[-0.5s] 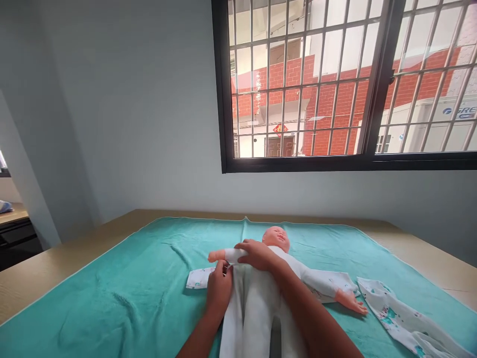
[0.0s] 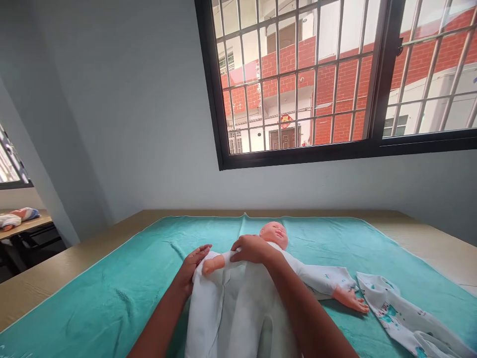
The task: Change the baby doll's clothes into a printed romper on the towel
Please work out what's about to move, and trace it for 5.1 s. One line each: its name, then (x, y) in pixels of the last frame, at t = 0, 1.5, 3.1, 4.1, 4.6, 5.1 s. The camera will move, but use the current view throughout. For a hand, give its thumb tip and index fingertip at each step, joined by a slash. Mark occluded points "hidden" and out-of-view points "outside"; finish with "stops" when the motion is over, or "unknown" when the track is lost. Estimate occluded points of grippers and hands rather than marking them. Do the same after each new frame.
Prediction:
baby doll: (262, 280) (270, 275) (261, 284) (247, 286) (239, 286) (243, 285)
printed baby top: (222, 296) (241, 289) hidden (255, 305) (258, 310) (271, 306)
left hand: (211, 249)/(211, 247) (248, 247)/(246, 238) unknown
right hand: (233, 260)/(232, 255) (267, 239)/(271, 231) (275, 254)/(285, 266) (286, 266)/(282, 262) (275, 294)/(286, 289) (310, 243)/(315, 251)

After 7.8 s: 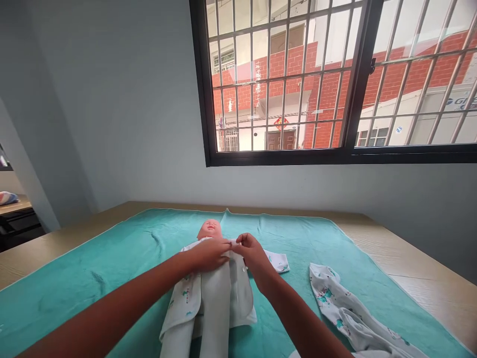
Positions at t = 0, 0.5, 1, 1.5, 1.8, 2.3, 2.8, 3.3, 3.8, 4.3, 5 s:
printed baby top: (210, 286) (197, 275) (191, 275) (191, 275) (195, 272) stops
printed baby pants: (356, 323) (356, 323) (356, 323) (356, 323) (356, 323) (356, 323) (356, 323) outside (286, 351) (204, 319) (204, 322)
left hand: (229, 253)/(231, 248) (203, 256)/(207, 242) (187, 248)/(193, 249) (188, 249)/(188, 255) (195, 242)/(196, 248) (194, 257)/(200, 246) (193, 260)/(201, 250) (193, 260)/(202, 252) (191, 268)/(199, 264) (194, 277)/(201, 274) (192, 274)/(199, 272)
right hand: (235, 248)/(239, 243) (211, 293)/(205, 287) (211, 244)/(221, 256) (209, 233)/(212, 243) (205, 300)/(207, 267) (204, 317)/(190, 308) (278, 333)/(269, 317) outside (278, 290)/(283, 307) (211, 301)/(203, 289) (213, 300)/(215, 316)

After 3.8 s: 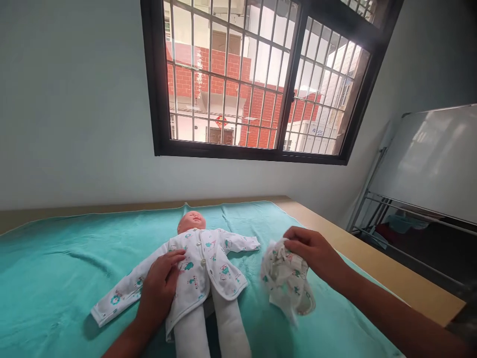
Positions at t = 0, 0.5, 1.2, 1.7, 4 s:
printed baby pants: (287, 278) (204, 305) (208, 305) (215, 305) outside
left hand: (179, 263)/(186, 257) (187, 271)/(193, 265) (190, 265)/(196, 262) (216, 276)/(210, 262) (260, 331)/(250, 340)
right hand: (286, 238)/(289, 248) (218, 279)/(208, 273) (224, 276)/(227, 289) (226, 248)/(217, 250) outside

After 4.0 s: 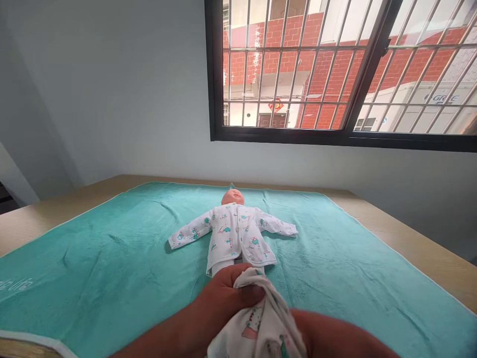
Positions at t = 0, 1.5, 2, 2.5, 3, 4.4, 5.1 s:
printed baby pants: (257, 323) (260, 276) (272, 282) (271, 270) (241, 272) (233, 269) (241, 264)
left hand: (264, 282)/(258, 290) (246, 236)/(251, 231) (270, 270)/(267, 264) (226, 225)/(221, 235) (238, 224)/(242, 215) unknown
right hand: outside/(274, 343) (301, 294)/(264, 286) (280, 254)/(267, 242) (299, 247)/(286, 248) (245, 221)/(244, 228) (225, 252)/(223, 256) (242, 233)/(232, 239)

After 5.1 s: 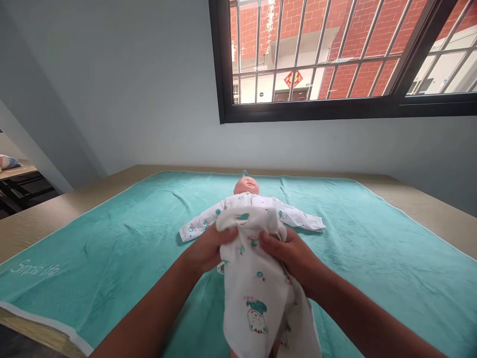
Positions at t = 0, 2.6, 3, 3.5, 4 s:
printed baby pants: (259, 276) outside outside outside (237, 356)
right hand: (260, 238)/(247, 241) outside outside outside/(257, 350) outside/(242, 328)

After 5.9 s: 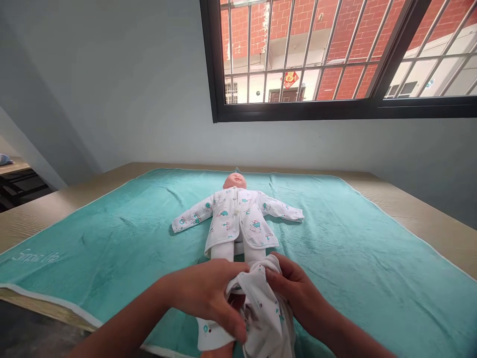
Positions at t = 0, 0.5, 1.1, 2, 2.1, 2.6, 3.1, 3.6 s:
printed baby pants: (255, 310) (244, 304) (243, 304) (254, 309) (255, 306) (252, 305) (246, 302) (249, 309)
left hand: (254, 331)/(264, 303) (245, 253)/(242, 254) (252, 260)/(248, 257) (260, 315)/(272, 289) (258, 298)/(264, 275) (260, 309)/(272, 277) (255, 280)/(268, 266) (262, 298)/(270, 289)
right hand: (265, 270)/(263, 280) (263, 313)/(245, 284) (264, 303)/(250, 296) (269, 266)/(250, 268) (269, 277)/(251, 279) (265, 266)/(259, 255) (257, 288)/(246, 275) (252, 317)/(245, 276)

